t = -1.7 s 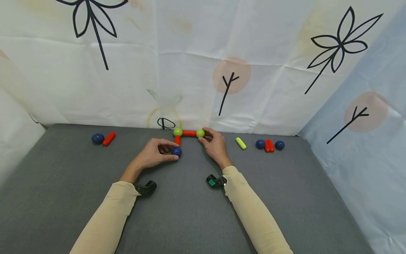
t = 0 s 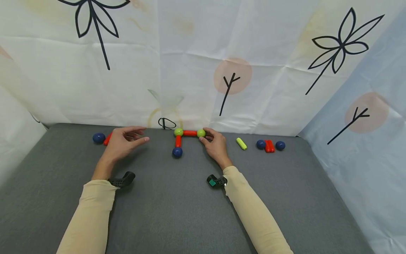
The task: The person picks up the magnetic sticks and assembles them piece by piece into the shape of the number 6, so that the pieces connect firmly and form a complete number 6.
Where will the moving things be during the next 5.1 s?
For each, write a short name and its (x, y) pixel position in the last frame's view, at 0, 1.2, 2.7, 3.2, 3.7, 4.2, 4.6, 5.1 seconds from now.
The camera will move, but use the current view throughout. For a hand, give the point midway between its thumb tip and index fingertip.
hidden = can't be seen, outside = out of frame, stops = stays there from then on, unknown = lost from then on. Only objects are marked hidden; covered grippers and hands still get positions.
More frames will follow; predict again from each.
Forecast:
red magnetic stick: (108, 140) (110, 137) (111, 138) (112, 138) (119, 138) (125, 135) (134, 134) (157, 139)
left hand: (145, 133) (118, 131) (111, 135) (113, 135) (120, 137) (123, 135) (133, 132) (158, 140)

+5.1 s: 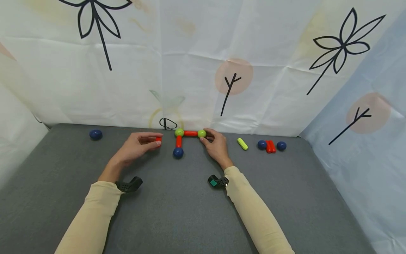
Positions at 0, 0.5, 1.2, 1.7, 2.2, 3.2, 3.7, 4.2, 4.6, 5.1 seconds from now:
red magnetic stick: (159, 140) (173, 159) (177, 165) stops
left hand: (159, 140) (174, 157) (179, 163) (179, 161) (179, 160) (169, 155) (127, 130) (92, 124) (92, 129) (94, 132)

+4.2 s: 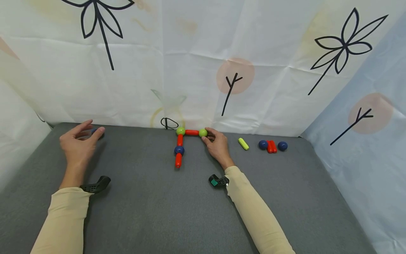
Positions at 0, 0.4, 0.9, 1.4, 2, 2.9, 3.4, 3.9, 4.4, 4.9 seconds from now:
blue magnetic ball: (97, 133) (97, 133) (100, 134) (101, 136) (105, 137) (125, 135) (147, 142) (165, 162) (172, 172) (175, 171)
left hand: (94, 123) (94, 128) (96, 131) (98, 134) (100, 135) (123, 133) (146, 143) (164, 163) (172, 174) (174, 173)

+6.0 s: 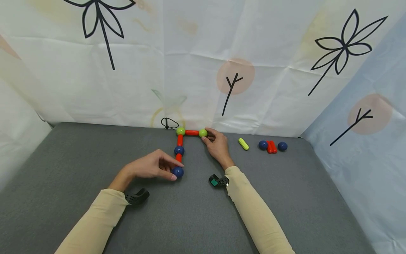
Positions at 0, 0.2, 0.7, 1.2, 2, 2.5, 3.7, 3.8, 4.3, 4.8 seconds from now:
left hand: (178, 174) (179, 175) (179, 177) (178, 169) (179, 148) stops
right hand: (202, 133) (202, 133) (203, 133) (203, 133) (202, 133) (203, 132) (203, 132) (203, 132) (205, 130) (219, 128)

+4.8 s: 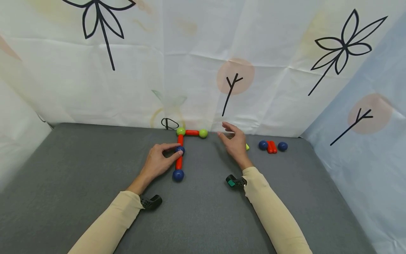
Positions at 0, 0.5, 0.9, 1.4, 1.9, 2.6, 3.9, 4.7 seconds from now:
lime green magnetic stick: (247, 147) (247, 147) (244, 144) (244, 144) (243, 144) (242, 143) (212, 145) (195, 147)
right hand: (220, 128) (238, 137) (240, 142) (242, 143) (241, 144) (240, 143) (210, 146) (193, 149)

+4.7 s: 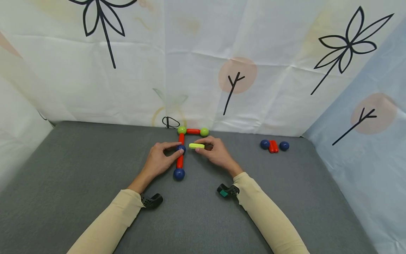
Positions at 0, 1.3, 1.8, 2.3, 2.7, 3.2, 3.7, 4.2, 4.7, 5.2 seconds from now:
left hand: (181, 148) (181, 148) (181, 148) (181, 148) (180, 148) (181, 148) (178, 147) (178, 167) (180, 175) (179, 175)

